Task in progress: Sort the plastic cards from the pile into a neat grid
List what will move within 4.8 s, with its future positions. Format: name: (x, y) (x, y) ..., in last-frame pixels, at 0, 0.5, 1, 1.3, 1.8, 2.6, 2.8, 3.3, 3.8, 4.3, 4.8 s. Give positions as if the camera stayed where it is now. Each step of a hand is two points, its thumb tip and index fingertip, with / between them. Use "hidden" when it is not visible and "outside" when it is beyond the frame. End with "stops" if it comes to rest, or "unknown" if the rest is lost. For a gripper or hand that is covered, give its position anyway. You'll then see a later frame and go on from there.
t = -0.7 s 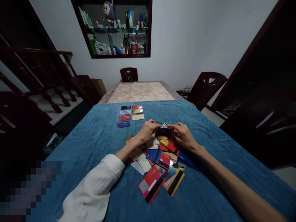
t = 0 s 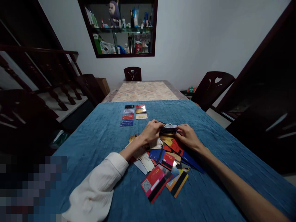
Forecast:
dark blue card with white lettering: (169, 130) (175, 127) (169, 129) (168, 131) (167, 129) (167, 126) (167, 126) (168, 126) (154, 123) (137, 120) (127, 121)
left hand: (159, 130)/(165, 128) (163, 130)/(167, 128) (164, 130)/(167, 131) (160, 130)/(163, 130) (158, 130)/(165, 126) (157, 128)/(164, 122) (158, 129)/(164, 122) (159, 128)/(163, 119) (146, 126)/(151, 118) (130, 125)/(135, 116) (122, 126)/(126, 119)
right hand: (176, 132)/(175, 133) (179, 124)/(173, 122) (171, 129)/(165, 125) (175, 130)/(169, 126) (173, 131)/(168, 126) (173, 130)/(171, 122) (173, 129)/(172, 122) (172, 130)/(171, 123) (159, 128)/(158, 119) (142, 126)/(140, 117) (133, 125)/(132, 120)

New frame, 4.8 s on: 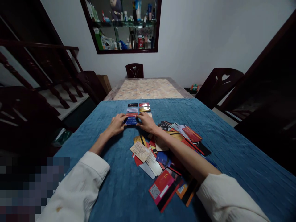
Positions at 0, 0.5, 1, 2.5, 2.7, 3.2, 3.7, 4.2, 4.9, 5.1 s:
red card with white lettering: (192, 134) (192, 134) (192, 134) (192, 134) (192, 134) (187, 131) (180, 133) (180, 134) (181, 130) (181, 130)
left hand: (125, 125)/(129, 118) (125, 126)/(128, 121) (125, 126)/(128, 122) (153, 131)/(156, 128) (164, 136)/(166, 133) (175, 137)/(177, 136) (173, 136)/(174, 134) (172, 137)/(169, 139) (166, 129)/(173, 129) (165, 129)/(174, 128)
right hand: (137, 125)/(135, 119) (134, 126)/(135, 122) (135, 125)/(134, 121) (176, 126)/(174, 128) (185, 128)/(183, 128) (186, 133)/(185, 133) (178, 135)/(174, 134) (179, 137)/(176, 133) (183, 133)/(179, 131) (183, 133)/(180, 132)

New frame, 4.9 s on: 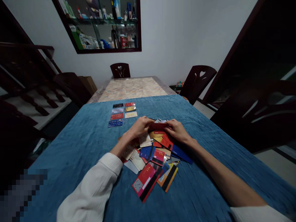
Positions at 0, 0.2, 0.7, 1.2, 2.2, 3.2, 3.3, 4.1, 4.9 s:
red card with white lettering: (158, 126) (158, 126) (159, 124) (160, 122) (150, 126) (146, 125) (146, 125) (146, 124) (133, 118)
left hand: (149, 126)/(156, 125) (148, 126)/(156, 125) (149, 126)/(155, 126) (151, 122)/(155, 120) (142, 127)/(145, 128) (139, 125)/(142, 124) (139, 124)/(142, 124) (139, 127)/(143, 119) (129, 124)/(133, 114)
right hand: (165, 128)/(161, 127) (165, 128)/(162, 127) (167, 123)/(164, 123) (163, 118)/(159, 117) (157, 125)/(152, 121) (153, 127)/(149, 120) (153, 127)/(149, 120) (154, 125)/(151, 119) (143, 123)/(139, 114)

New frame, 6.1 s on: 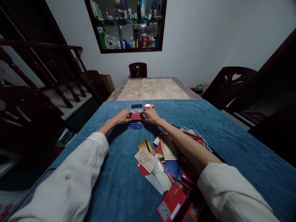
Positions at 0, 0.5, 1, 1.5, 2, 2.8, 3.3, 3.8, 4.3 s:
left hand: (130, 120)/(132, 116) (130, 121)/(132, 118) (130, 121)/(131, 120) (130, 120)/(131, 120) (128, 119)/(131, 119) (145, 121)/(146, 124) (159, 137)/(165, 137) (158, 148)/(167, 144) (158, 148)/(161, 149)
right hand: (143, 119)/(141, 116) (142, 120)/(141, 117) (142, 119)/(140, 118) (142, 119)/(140, 118) (144, 119)/(140, 115) (170, 120)/(167, 122) (179, 135)/(177, 135) (171, 149)/(169, 145) (169, 157)/(167, 148)

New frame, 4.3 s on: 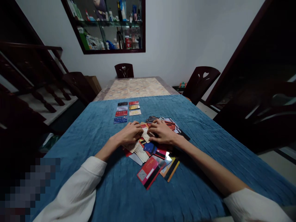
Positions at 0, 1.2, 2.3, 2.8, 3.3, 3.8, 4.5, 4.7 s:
left hand: (140, 136)/(143, 136) (137, 128)/(141, 128) (139, 131)/(144, 131) (138, 127)/(143, 127) (142, 128)/(144, 127) (136, 127)/(137, 127) (136, 126)/(138, 124) (136, 128)/(140, 123)
right hand: (148, 141)/(147, 135) (152, 130)/(149, 129) (152, 124)/(150, 124) (149, 124)/(146, 122) (147, 128)/(145, 126) (149, 129)/(145, 124) (150, 128)/(146, 122) (150, 129)/(147, 122)

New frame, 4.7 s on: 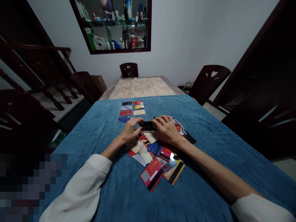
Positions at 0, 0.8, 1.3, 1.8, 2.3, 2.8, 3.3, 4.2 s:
black card with gold markings: (148, 126) (148, 123) (141, 116) stops
left hand: (140, 128)/(144, 123) (140, 128)/(145, 118) (135, 121)/(138, 114) (134, 123)/(136, 118) (134, 122)/(136, 118) (134, 122)/(137, 119) (134, 123)/(138, 120) (139, 131)/(148, 125)
right hand: (154, 129)/(151, 122) (154, 127)/(151, 119) (148, 120)/(145, 113) (144, 121)/(143, 117) (144, 121)/(143, 117) (144, 121)/(143, 118) (144, 121)/(143, 118) (151, 125)/(150, 122)

